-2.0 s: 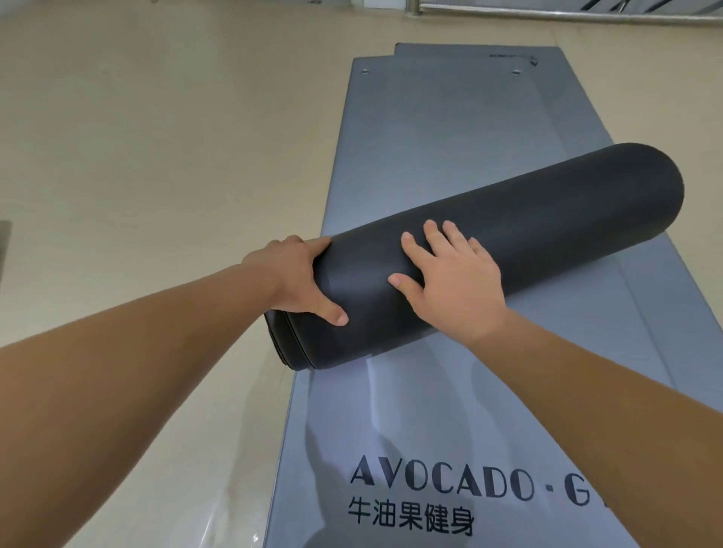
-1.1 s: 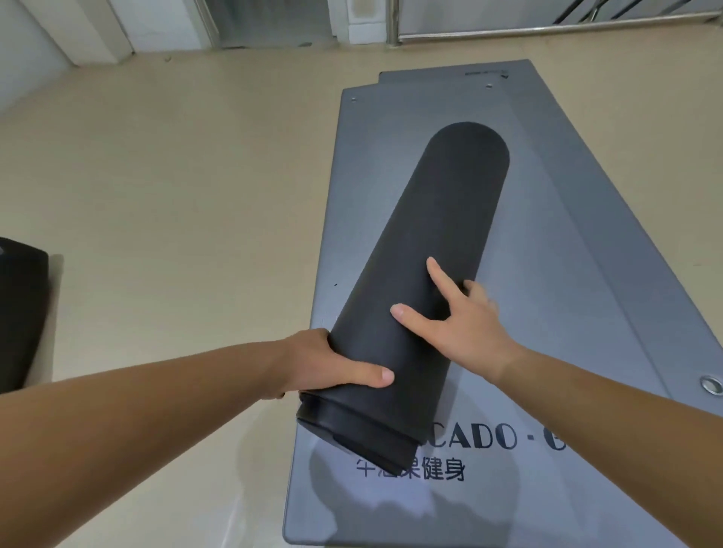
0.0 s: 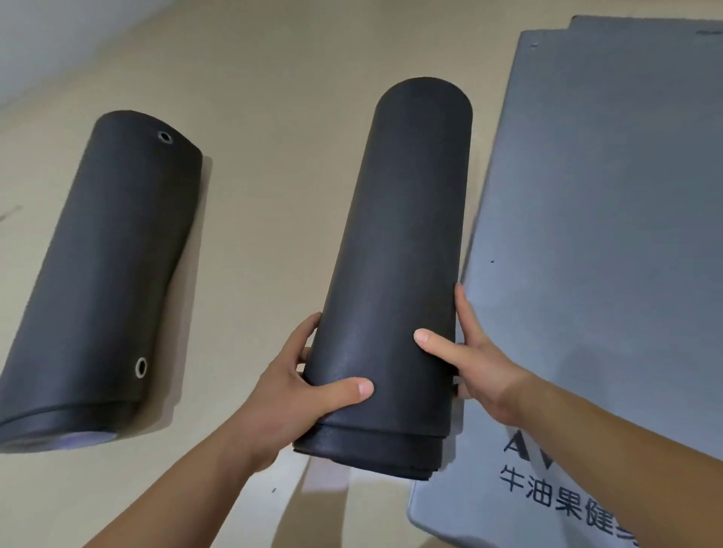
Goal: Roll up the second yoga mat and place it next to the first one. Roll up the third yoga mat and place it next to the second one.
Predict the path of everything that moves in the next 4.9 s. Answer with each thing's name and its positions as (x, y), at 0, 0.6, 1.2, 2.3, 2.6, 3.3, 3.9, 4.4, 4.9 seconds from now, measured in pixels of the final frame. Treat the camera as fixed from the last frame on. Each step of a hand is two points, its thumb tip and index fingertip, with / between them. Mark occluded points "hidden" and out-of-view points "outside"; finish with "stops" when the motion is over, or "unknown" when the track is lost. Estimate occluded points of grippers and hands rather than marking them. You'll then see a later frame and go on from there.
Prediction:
black and grey yoga mat: (398, 266) (267, 262) (240, 251) (235, 239) (239, 231) (241, 238) (238, 235) (227, 247) (227, 247)
left hand: (372, 389)/(333, 308) (176, 382)/(145, 369) (126, 424)/(97, 417) (348, 360)/(322, 325) (273, 352)/(255, 332) (191, 366)/(153, 334) (178, 361)/(149, 333) (273, 359)/(272, 336) (558, 513)/(568, 459)
right hand: (416, 330)/(458, 280) (234, 320)/(288, 265) (164, 316)/(236, 260) (433, 356)/(429, 357) (300, 352)/(304, 328) (187, 338)/(227, 323) (204, 328)/(235, 324) (287, 334)/(299, 333) (685, 500)/(663, 476)

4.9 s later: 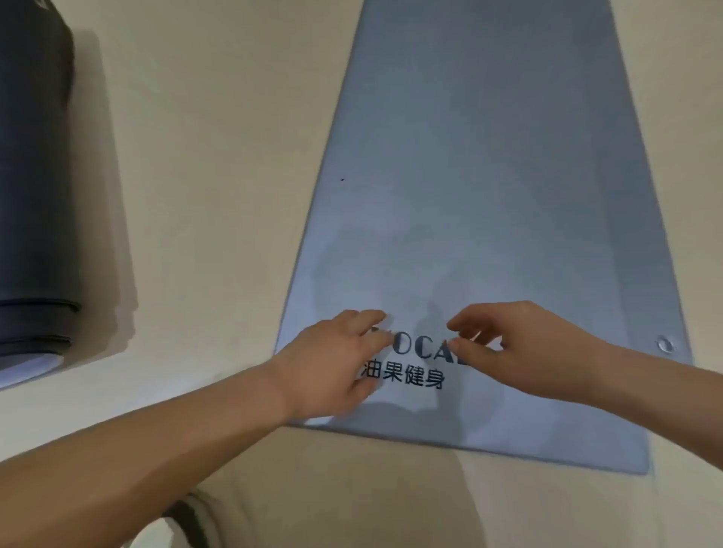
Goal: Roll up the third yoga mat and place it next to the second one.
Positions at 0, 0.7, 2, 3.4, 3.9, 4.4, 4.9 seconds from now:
black and grey yoga mat: (469, 169) (530, 212) (539, 225) (479, 238) (492, 221) (487, 215) (495, 233)
left hand: (375, 377)/(388, 336) (414, 425)/(407, 403) (491, 303)/(491, 259) (443, 300)/(462, 208) (453, 254)/(453, 183) (393, 257)/(426, 173) (393, 263)/(426, 207)
right hand: (450, 341)/(445, 330) (503, 456)/(490, 409) (526, 402)/(546, 282) (524, 261)/(516, 200) (490, 285)/(503, 177) (481, 249)/(484, 170) (495, 293)/(497, 214)

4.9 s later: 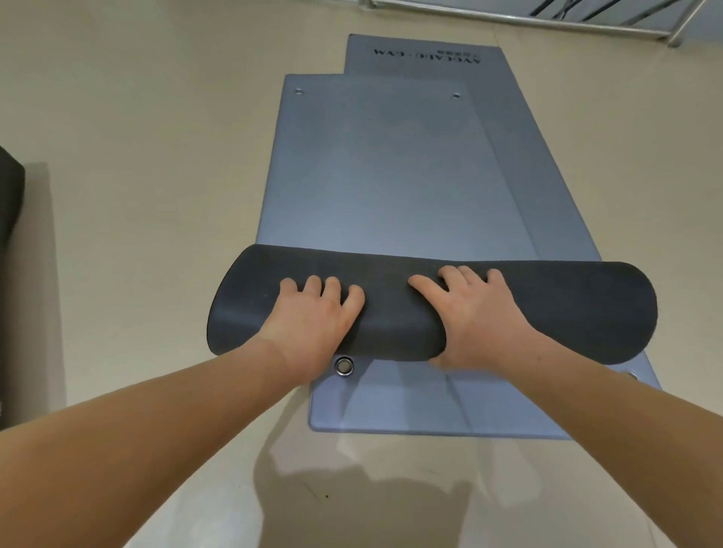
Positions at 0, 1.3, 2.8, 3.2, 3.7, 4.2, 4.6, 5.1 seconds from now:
black and grey yoga mat: (418, 299) (387, 340) (379, 333) (369, 301) (354, 277) (327, 322) (303, 320) (247, 283)
left hand: (322, 345)/(346, 285) (297, 394)/(314, 307) (286, 373)/(296, 316) (263, 394)/(245, 304) (246, 363)/(249, 267) (263, 387)/(263, 354) (236, 366)/(219, 306) (160, 382)/(166, 304)
right hand: (426, 362)/(415, 281) (375, 422)/(388, 289) (365, 389)/(361, 278) (341, 323)/(336, 242) (312, 334)/(323, 236) (347, 335)/(347, 246) (309, 283)/(315, 246) (254, 315)/(297, 251)

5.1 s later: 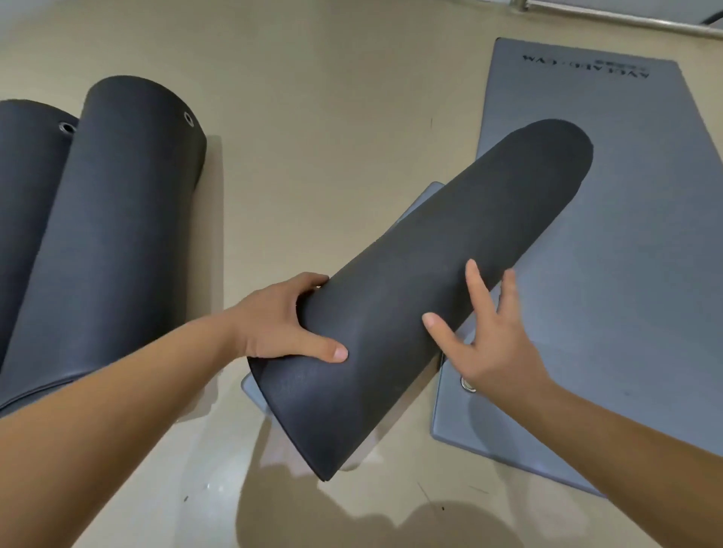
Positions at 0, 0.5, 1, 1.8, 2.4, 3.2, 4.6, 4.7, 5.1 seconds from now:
black and grey yoga mat: (424, 282) (340, 296) (280, 278) (246, 259) (233, 243) (236, 232) stops
left hand: (345, 359)/(336, 285) (305, 397)/(272, 331) (238, 383)/(207, 367) (193, 408)/(183, 411) (180, 386)/(210, 385) (181, 388)/(232, 397) (181, 406)/(223, 412) (173, 397)/(226, 408) (222, 407)/(262, 412)
right hand: (427, 316)/(473, 260) (358, 311)/(391, 262) (294, 398)/(323, 293) (216, 360)/(274, 267) (216, 360)/(252, 270) (216, 346)/(237, 268) (234, 338)/(258, 268) (237, 343)/(258, 272) (261, 299)/(297, 255)

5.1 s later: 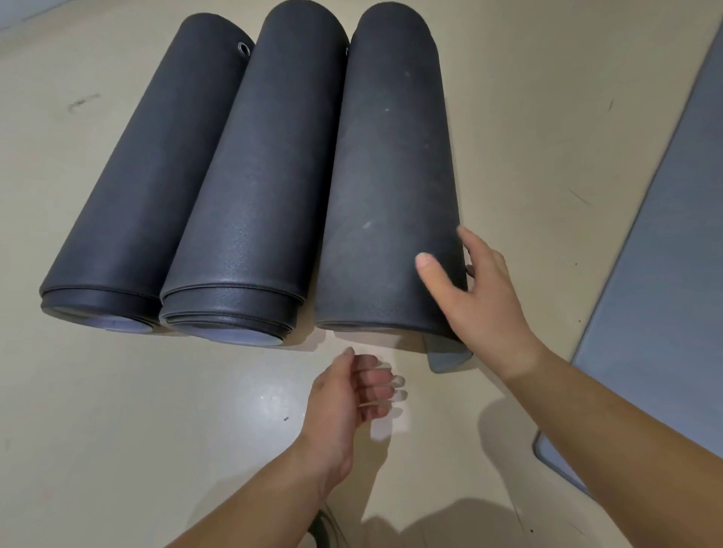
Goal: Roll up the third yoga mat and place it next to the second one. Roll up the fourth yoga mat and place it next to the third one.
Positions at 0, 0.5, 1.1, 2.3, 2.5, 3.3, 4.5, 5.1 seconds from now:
black and grey yoga mat: (390, 181) (406, 183) (390, 182) (514, 260) stops
black and grey yoga mat: (667, 277) (667, 277) (667, 277) (667, 277) (667, 277) outside outside outside
left hand: (345, 352)/(378, 368) (435, 377)/(445, 388) (430, 294)/(373, 239) (511, 340)/(512, 305) (651, 429)/(654, 369) (620, 523)/(630, 495) outside outside
right hand: (423, 261)/(460, 223) (466, 279)/(475, 261) (430, 266)/(451, 239) (529, 316)/(529, 319) (701, 412)/(692, 397) outside outside outside

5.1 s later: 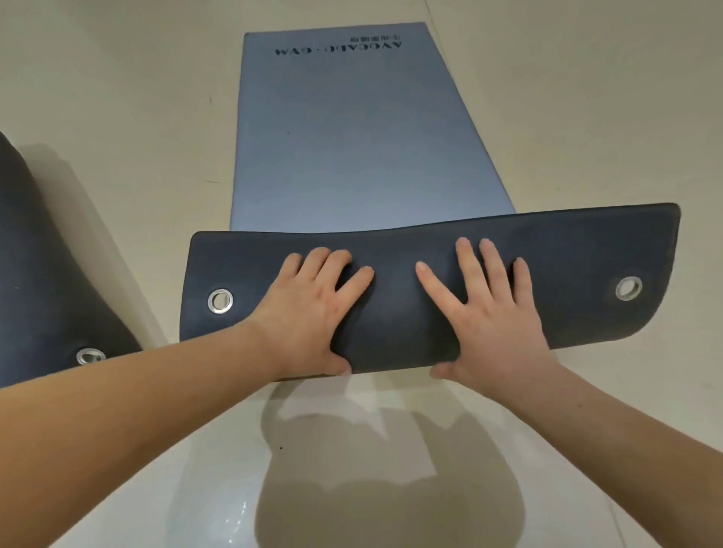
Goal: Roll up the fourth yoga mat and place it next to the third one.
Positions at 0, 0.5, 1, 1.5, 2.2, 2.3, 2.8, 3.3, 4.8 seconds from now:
black and grey yoga mat: (390, 249) (388, 268) (371, 264) (369, 238) (372, 287) (368, 290) (362, 255) (371, 228) (367, 354)
left hand: (356, 365)/(366, 266) (334, 379)/(367, 279) (322, 338)/(333, 281) (327, 275)/(344, 221) (322, 363)/(342, 295) (321, 357)/(337, 300) (333, 313)/(328, 246) (322, 245)/(322, 202) (304, 407)/(332, 345)
right hand: (423, 371)/(423, 260) (417, 374)/(402, 267) (420, 317)/(391, 273) (398, 250)/(392, 195) (417, 360)/(392, 276) (415, 366)/(390, 286) (399, 271)/(388, 243) (367, 280)/(361, 198) (417, 384)/(375, 322)

